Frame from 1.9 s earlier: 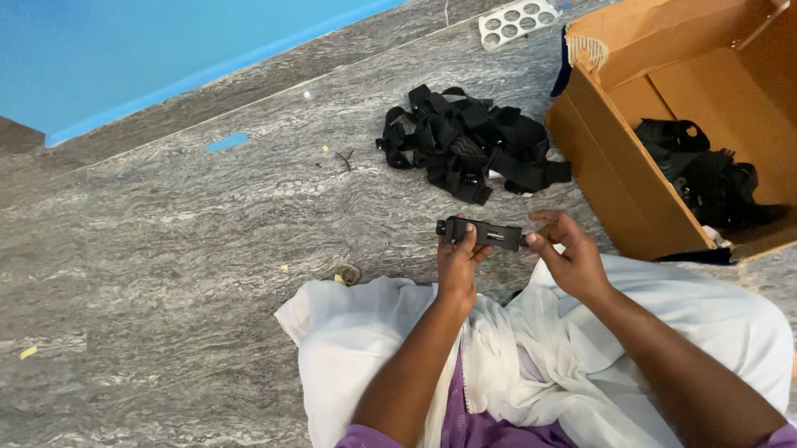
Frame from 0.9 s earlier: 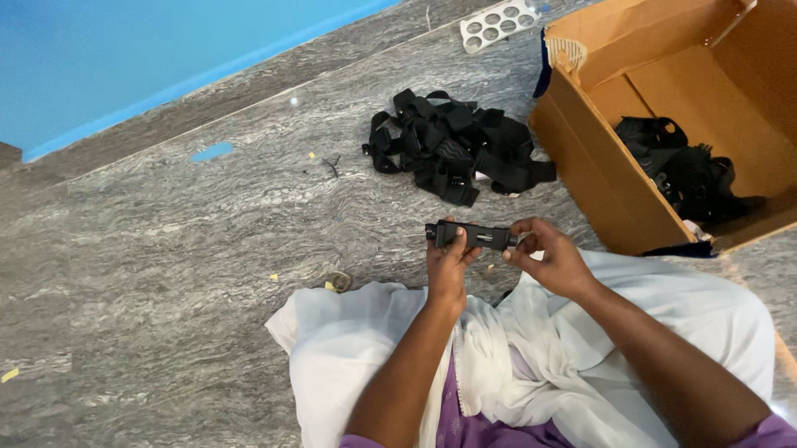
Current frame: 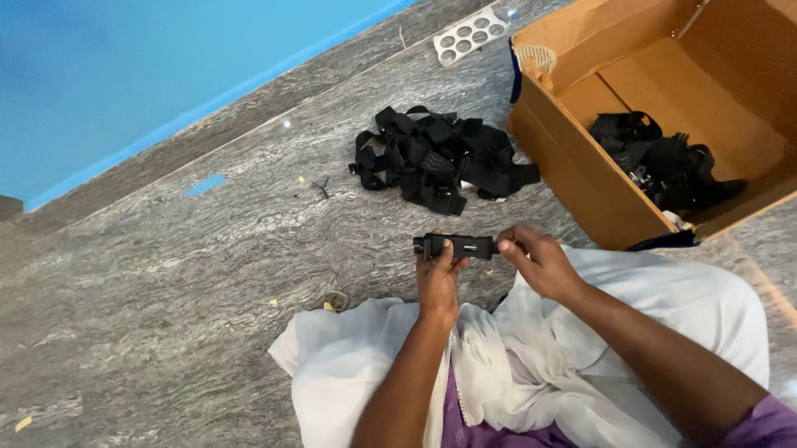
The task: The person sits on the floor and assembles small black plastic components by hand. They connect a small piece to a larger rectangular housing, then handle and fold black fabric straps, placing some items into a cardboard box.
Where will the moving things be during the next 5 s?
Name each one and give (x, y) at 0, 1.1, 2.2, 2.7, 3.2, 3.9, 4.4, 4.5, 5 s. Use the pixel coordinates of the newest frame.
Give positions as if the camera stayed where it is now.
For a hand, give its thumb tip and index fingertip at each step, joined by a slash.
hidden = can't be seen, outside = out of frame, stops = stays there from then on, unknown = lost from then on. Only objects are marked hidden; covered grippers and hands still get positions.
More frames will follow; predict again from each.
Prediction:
right hand: (500, 246)/(507, 249) (499, 256)/(505, 245) (497, 262)/(500, 248) (496, 251)/(498, 248) (493, 258)/(498, 250) stops

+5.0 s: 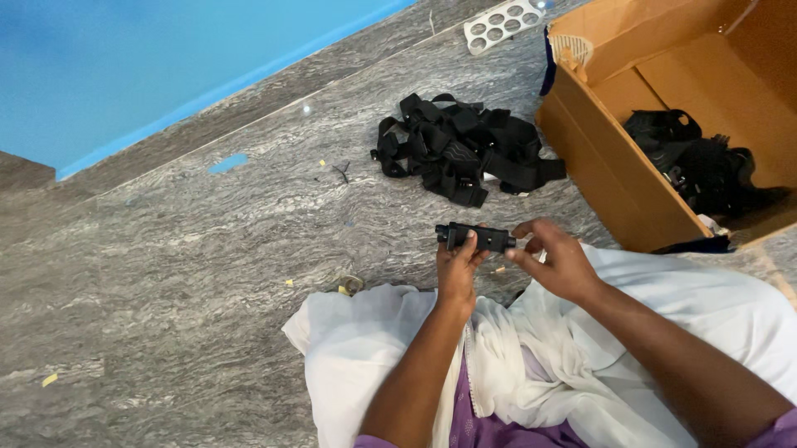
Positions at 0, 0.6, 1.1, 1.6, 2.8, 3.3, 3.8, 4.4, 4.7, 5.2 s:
black plastic phone clamp: (476, 238) (478, 238) (478, 240) (478, 238) (475, 250) (496, 246) (503, 253) stops
left hand: (472, 234)/(468, 227) (474, 233)/(473, 228) (477, 234)/(472, 229) (475, 232)/(472, 228) (494, 247)/(481, 242) (507, 257)/(504, 238) (504, 259)/(495, 246) (495, 265)/(499, 249) (495, 267)/(500, 247) (496, 269)/(496, 255)
right hand: (514, 251)/(518, 238) (510, 257)/(517, 235) (510, 251)/(517, 246) (514, 261)/(520, 244) (497, 277)/(499, 288) (506, 289)/(505, 283) (528, 247)/(527, 242) (515, 267)/(529, 262) (514, 273)/(529, 263) (516, 268)/(522, 257)

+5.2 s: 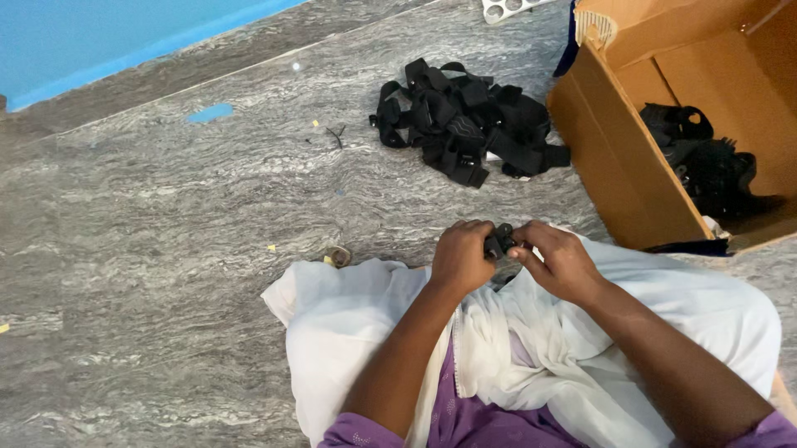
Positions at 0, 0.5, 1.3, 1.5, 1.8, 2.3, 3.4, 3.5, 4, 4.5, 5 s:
black plastic phone clamp: (499, 241) (503, 234) (508, 247) (506, 246) (503, 233) (502, 238) (498, 235) (499, 241) (514, 236) stops
left hand: (489, 252)/(490, 238) (485, 245)/(489, 233) (516, 261)/(506, 248) (517, 261)/(510, 245) (501, 246)/(496, 220) (511, 254)/(506, 223) (484, 220)/(488, 203) (488, 220)/(490, 207) (493, 230)/(491, 209) (503, 244)/(493, 223) (494, 235)/(487, 220)
right hand: (511, 252)/(518, 242) (511, 242)/(517, 237) (513, 245)/(532, 250) (515, 245)/(533, 249) (522, 234)/(522, 223) (514, 240)/(520, 233) (512, 245)/(497, 236) (511, 249)/(496, 241) (514, 255)/(511, 225) stops

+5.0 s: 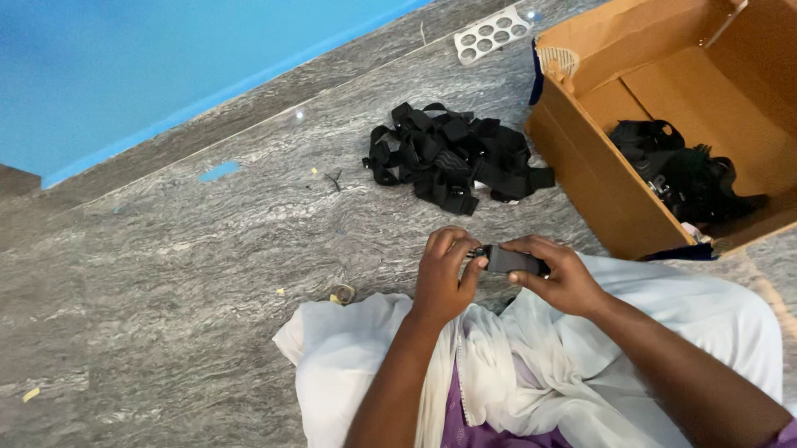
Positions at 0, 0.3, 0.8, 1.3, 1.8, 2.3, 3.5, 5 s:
left hand: (484, 260)/(477, 246) (481, 264)/(477, 249) (487, 261)/(488, 245) (486, 255)/(468, 276) (486, 255)/(482, 278) (483, 256)/(481, 279) (474, 242)/(484, 271) (493, 251)/(489, 242)
right hand: (509, 281)/(504, 248) (513, 278)/(508, 246) (498, 283)/(500, 262) (508, 267)/(509, 250) (514, 269)/(509, 248) (515, 272)/(507, 247) (508, 267)/(513, 250) (518, 264)/(518, 247)

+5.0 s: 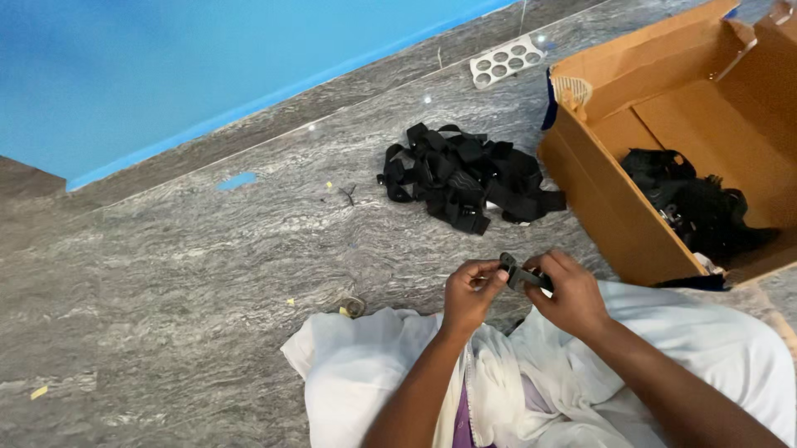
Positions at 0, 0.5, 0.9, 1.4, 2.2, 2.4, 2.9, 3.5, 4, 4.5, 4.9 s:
black plastic phone clamp: (524, 275) (519, 275) (516, 272) (512, 271) (508, 268) (512, 278) (507, 279) (494, 287) (503, 293) (514, 271) (500, 263)
left hand: (505, 273)/(502, 265) (502, 266)/(495, 261) (502, 268)/(494, 268) (489, 262)/(489, 264) (479, 264)/(484, 263) (482, 266)/(482, 276) (473, 260)/(490, 271) (455, 251)/(475, 270) (492, 266)/(491, 276) (515, 273)/(522, 269) (505, 274)/(505, 275)
right hand: (530, 288)/(530, 271) (525, 286)/(527, 268) (518, 288)/(533, 277) (519, 298)/(522, 264) (528, 273)/(524, 273) (531, 271)/(528, 287) (525, 276)/(529, 285) (513, 301)/(510, 291) (503, 301)/(514, 295) (526, 271)/(527, 283) (510, 282)/(508, 278)

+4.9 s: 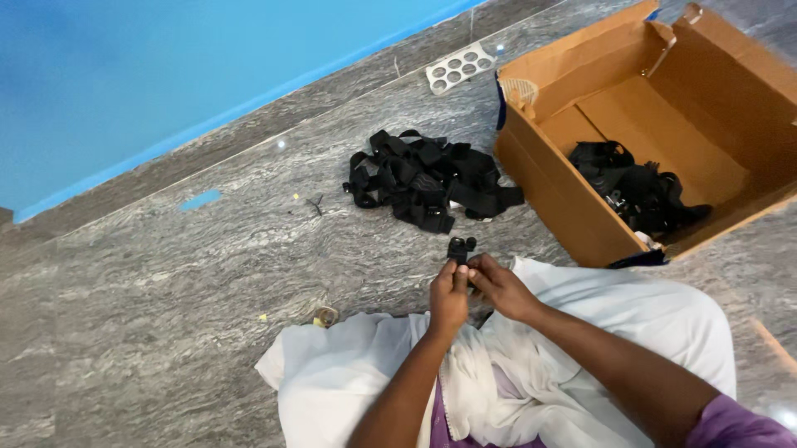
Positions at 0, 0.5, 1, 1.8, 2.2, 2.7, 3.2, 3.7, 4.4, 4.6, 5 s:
black plastic phone clamp: (462, 259) (462, 258) (642, 168) (620, 185) stops
black fabric strap with plastic mount: hidden hidden hidden (427, 195) (427, 195) (438, 225) (455, 274) (456, 271) (408, 265) (396, 268) (476, 261)
left hand: (464, 266)/(464, 268) (460, 264)/(455, 264) (398, 247)/(413, 255) (368, 250)/(382, 257) (357, 254)/(373, 260) (399, 257)/(405, 256) (435, 272)/(447, 286) (445, 274)/(444, 260) (359, 247)/(378, 234) (335, 248)/(351, 233) (445, 261)/(475, 260)
right hand: (469, 274)/(467, 270) (456, 283)/(461, 259) (649, 171)/(624, 173) (488, 224)/(488, 203) (427, 225)/(423, 193) (442, 228)/(447, 226) (450, 260)/(446, 254) (454, 287)/(449, 274) (441, 288)/(447, 292) (442, 300)/(449, 298) (480, 221)/(469, 232)

